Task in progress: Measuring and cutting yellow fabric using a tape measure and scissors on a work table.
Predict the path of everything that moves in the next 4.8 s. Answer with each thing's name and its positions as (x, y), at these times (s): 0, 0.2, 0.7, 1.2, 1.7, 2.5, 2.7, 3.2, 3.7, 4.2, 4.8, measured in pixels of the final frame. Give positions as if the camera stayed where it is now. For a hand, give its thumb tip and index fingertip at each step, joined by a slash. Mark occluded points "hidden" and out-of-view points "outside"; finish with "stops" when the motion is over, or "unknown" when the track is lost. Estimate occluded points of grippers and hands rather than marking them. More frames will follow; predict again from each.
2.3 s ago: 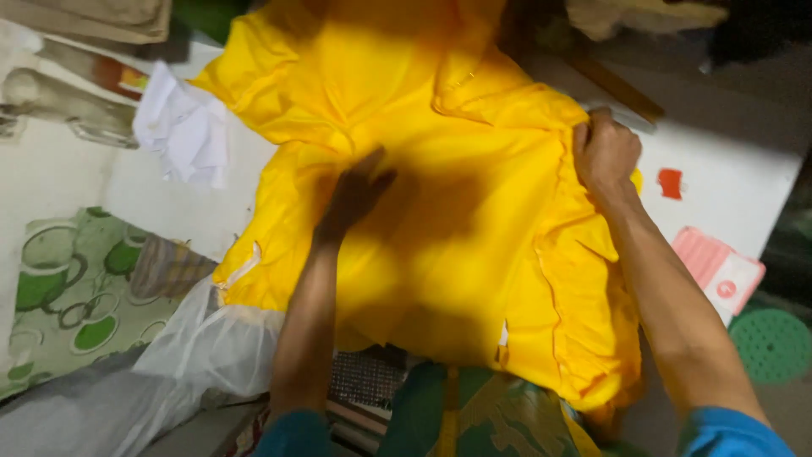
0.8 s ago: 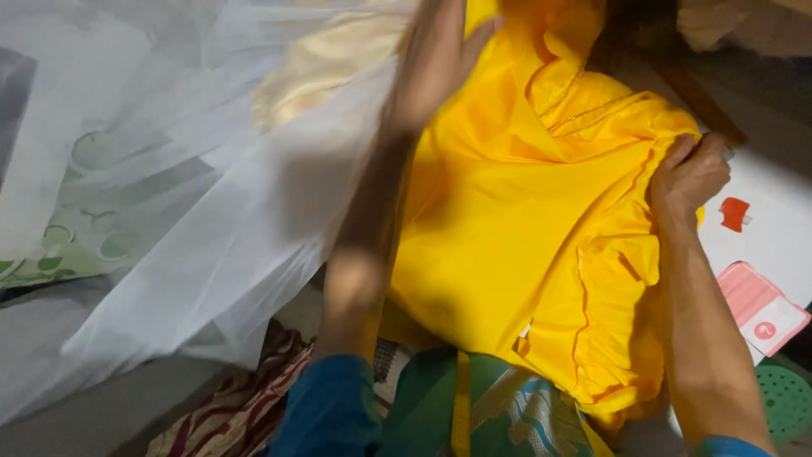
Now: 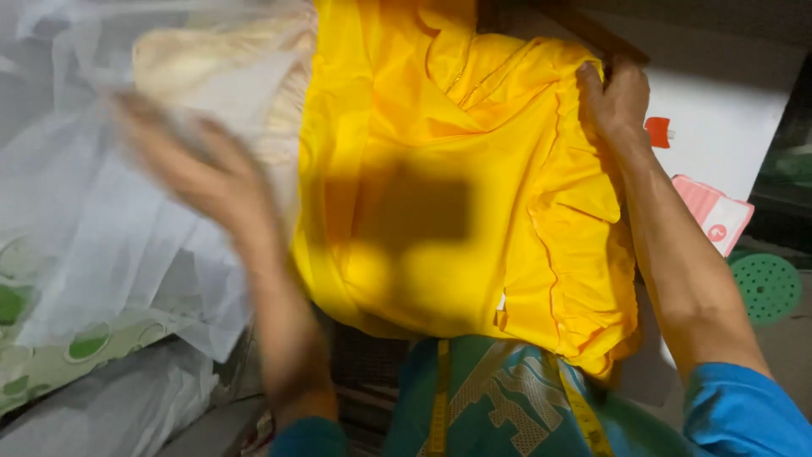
yellow fabric garment with white tulle: (450, 178) (460, 176) (478, 163) (485, 164) (442, 163) (448, 167) (460, 199) (464, 206) (425, 186) (425, 201) (426, 215)
left hand: (216, 130)/(168, 114) (452, 113)/(443, 101) outside (557, 15)/outside (381, 75)/(364, 38) (415, 88)/(413, 57) (499, 129)/(495, 93) (504, 133)/(495, 89) (508, 163)/(499, 125) (509, 166)/(499, 128) (498, 187)/(489, 151)
right hand: (587, 64)/(605, 80) (587, 91)/(614, 75) (542, 205)/(578, 163) (566, 147)/(579, 119) (502, 153)/(508, 140) (538, 78)/(572, 87) (565, 60)/(577, 64) (584, 85)/(596, 98) (586, 122)/(594, 125) (599, 150)/(602, 164) (589, 200)/(610, 211)

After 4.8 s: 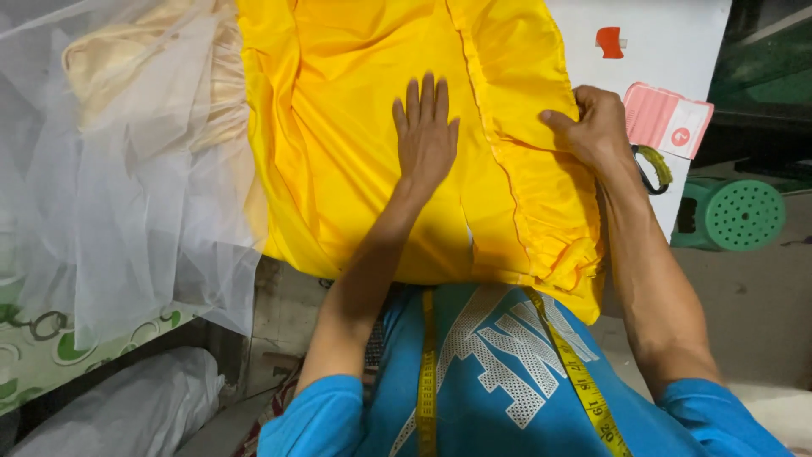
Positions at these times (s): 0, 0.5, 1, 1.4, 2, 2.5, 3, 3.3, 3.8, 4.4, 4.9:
yellow fabric garment with white tulle: (387, 152) (385, 161) (386, 172) (453, 143) (454, 135) (402, 124) (372, 130) (394, 123) (433, 131) (451, 134) (418, 140)
yellow tape measure: (584, 383) (584, 383) (584, 383) (584, 383) (584, 383) (584, 383) (584, 383) (584, 383) (584, 383) (584, 383) (602, 385)
left hand: (458, 120)/(442, 81) (458, 144)/(441, 107) (460, 148)/(443, 112) (457, 163)/(439, 125) (453, 141)/(430, 109) (482, 114)/(472, 70) (474, 119)/(474, 78) (476, 115)/(479, 73) (422, 97)/(400, 64) (446, 91)/(427, 53) (509, 219)/(520, 203)
right hand: (545, 110)/(566, 117) (544, 120)/(579, 130) (575, 100)/(585, 109) (578, 122)/(587, 123) (497, 111)/(511, 73) (513, 37)/(528, 47) (415, 122)/(409, 117) (523, 41)/(515, 37) (581, 60)/(574, 53) (560, 42)/(572, 45) (552, 322)/(587, 333)

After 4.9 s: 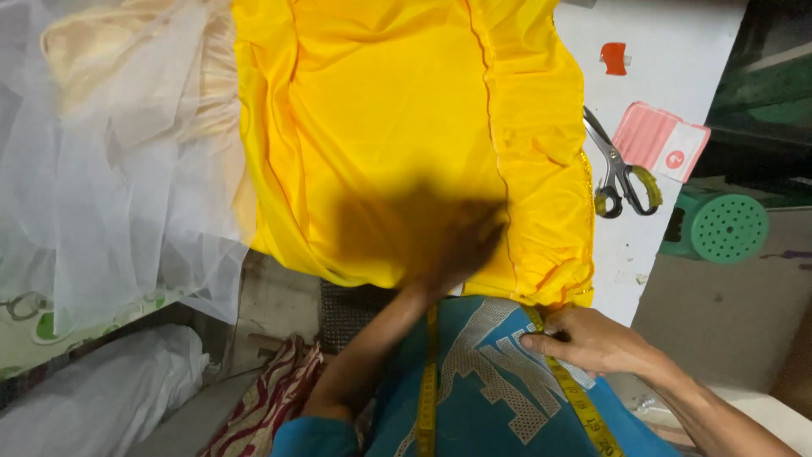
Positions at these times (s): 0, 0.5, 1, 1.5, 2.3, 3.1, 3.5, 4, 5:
yellow tape measure: (574, 394) (649, 343) (599, 338) (611, 276) (600, 259) (595, 266) (594, 266) (599, 261) (558, 263)
left hand: (496, 233)/(508, 218) (488, 301)/(494, 298) (469, 238)/(474, 237) (456, 173)/(456, 173) (461, 165)/(458, 176) (444, 171)/(451, 168) (437, 177)/(452, 159) (442, 181)/(452, 157) (450, 185)/(462, 159)
right hand: (530, 339)/(562, 352) (602, 312)/(607, 330) (514, 242)/(513, 244) (526, 180)/(529, 183) (530, 157)/(527, 158) (521, 155)/(516, 158) (523, 152)/(519, 156) (516, 150)/(516, 154) (539, 127)/(534, 121)

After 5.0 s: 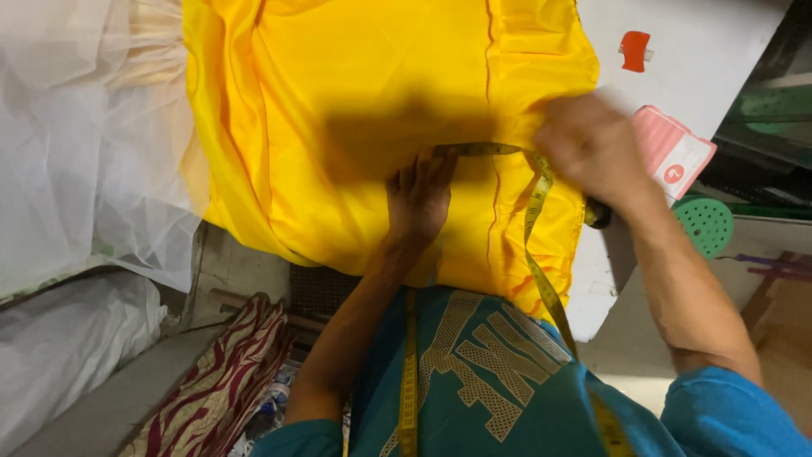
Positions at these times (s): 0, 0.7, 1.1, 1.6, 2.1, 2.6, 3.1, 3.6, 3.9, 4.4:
yellow tape measure: (535, 260) (562, 245) (556, 259) (553, 264) (555, 261) (546, 258) (521, 256) (597, 211) (591, 213) (582, 213)
orange tailor's chalk: (634, 51) (626, 44) (431, 146) (429, 146) (536, 109) (541, 134) (545, 161) (546, 57) stops
left hand: (436, 175)/(452, 149) (431, 180)/(442, 155) (434, 181)/(438, 163) (433, 183)/(435, 173) (433, 182)/(444, 154) (448, 164)/(452, 136) (486, 146)/(474, 153) (450, 41)/(441, 43) (447, 42)/(441, 47) (441, 35)/(436, 33)
right hand: (544, 127)/(539, 119) (615, 48)/(639, 33) (430, 142)/(432, 133) (429, 134)/(430, 131) (533, 107)/(532, 98) (503, 159)/(511, 156) (504, 148)/(497, 139) (515, 43)/(523, 48) stops

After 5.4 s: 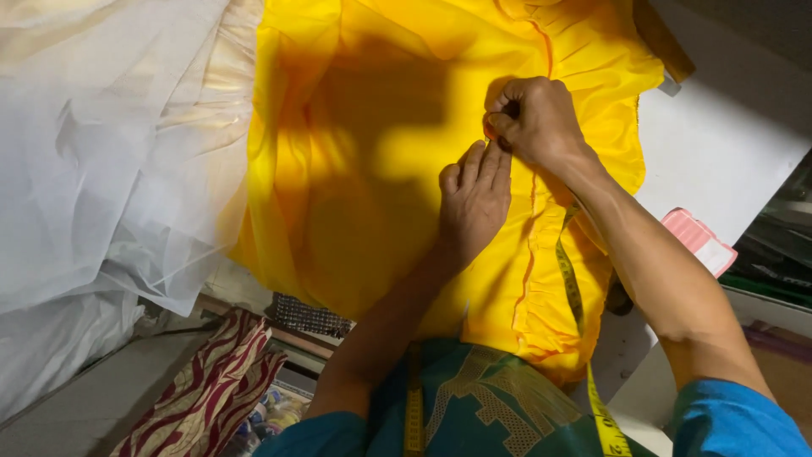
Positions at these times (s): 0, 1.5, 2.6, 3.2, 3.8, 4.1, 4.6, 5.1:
yellow fabric garment with white tulle: (425, 171) (425, 171) (435, 205) (432, 197) (431, 187) (431, 184) (426, 183) (428, 178)
yellow tape measure: (571, 286) (530, 436) stops
scissors with black and yellow handles: (619, 298) (647, 287) (628, 410) (474, 346) (474, 339) (474, 327) (476, 306) (478, 287)
orange tailor's chalk: (490, 132) hidden hidden hidden (692, 153) stops
left hand: (505, 179)/(507, 150) (473, 349)/(477, 321) (435, 344)/(446, 338) (446, 347)/(452, 339) (438, 343)/(450, 334) (434, 344)/(447, 335) (428, 347)/(441, 337) (415, 351)/(422, 337)
right hand: (494, 120)/(496, 127) (653, 315)/(667, 303) (631, 422)/(634, 387) (473, 369)/(466, 350) (466, 363)/(466, 342) (465, 347)/(468, 330) (469, 323)/(471, 310) (468, 303)/(470, 292)

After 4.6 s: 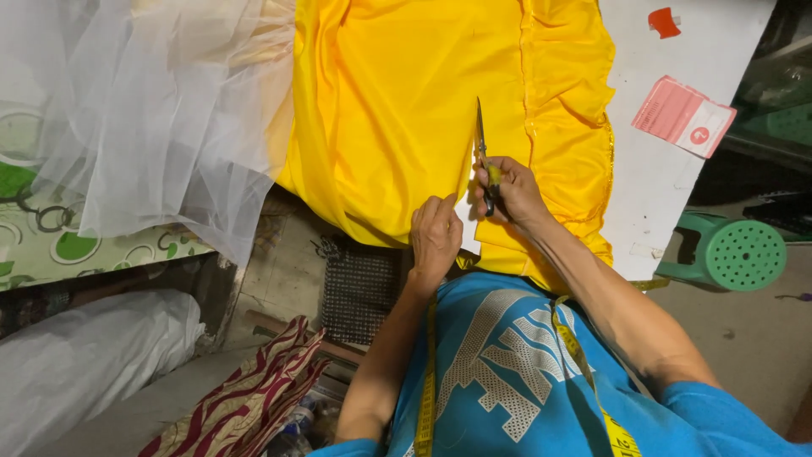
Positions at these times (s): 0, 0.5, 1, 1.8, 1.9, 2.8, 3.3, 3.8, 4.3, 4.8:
yellow fabric garment with white tulle: (438, 108) (438, 99) (434, 95) (432, 89) (441, 90) (438, 83) (434, 77) (437, 66) (451, 96) (447, 106)
scissors with black and yellow handles: (483, 156) (481, 133) (480, 104) (496, 90) (533, 100) (524, 97) (554, 117) (662, 129) stops
left hand: (448, 212)/(457, 194) (436, 212)/(440, 193) (430, 211)/(434, 193) (405, 203)/(411, 194) (394, 196)/(400, 190) (372, 203)/(380, 197) (348, 196)/(355, 191) (317, 166)/(326, 158) (404, 113)/(393, 81) (357, 197)/(329, 159)
right hand: (478, 165)/(480, 166) (472, 140)/(476, 144) (474, 114)/(476, 121) (490, 103)/(496, 100) (525, 120)/(529, 109) (530, 115)/(523, 108) (555, 143)/(551, 118) (666, 163)/(672, 160) (593, 172)/(597, 185) (612, 319)/(623, 330)

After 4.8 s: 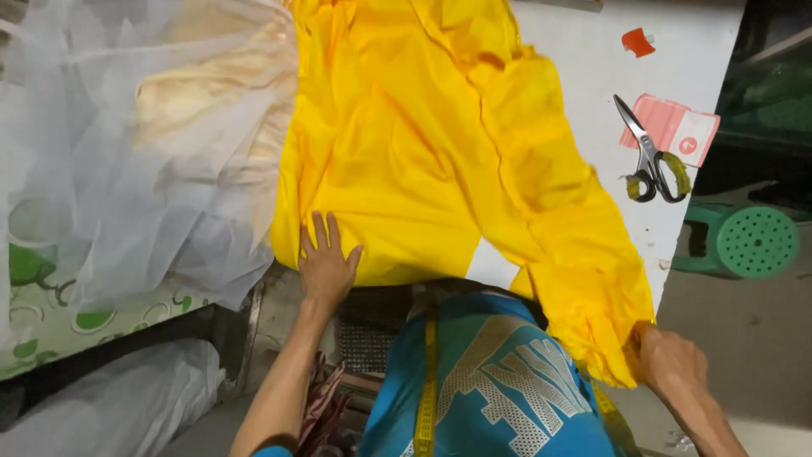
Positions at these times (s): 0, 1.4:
yellow fabric garment with white tulle: (438, 152) (449, 125)
left hand: (361, 247)/(330, 214) (422, 42)/outside
right hand: (629, 342)/(641, 351) (536, 9)/outside

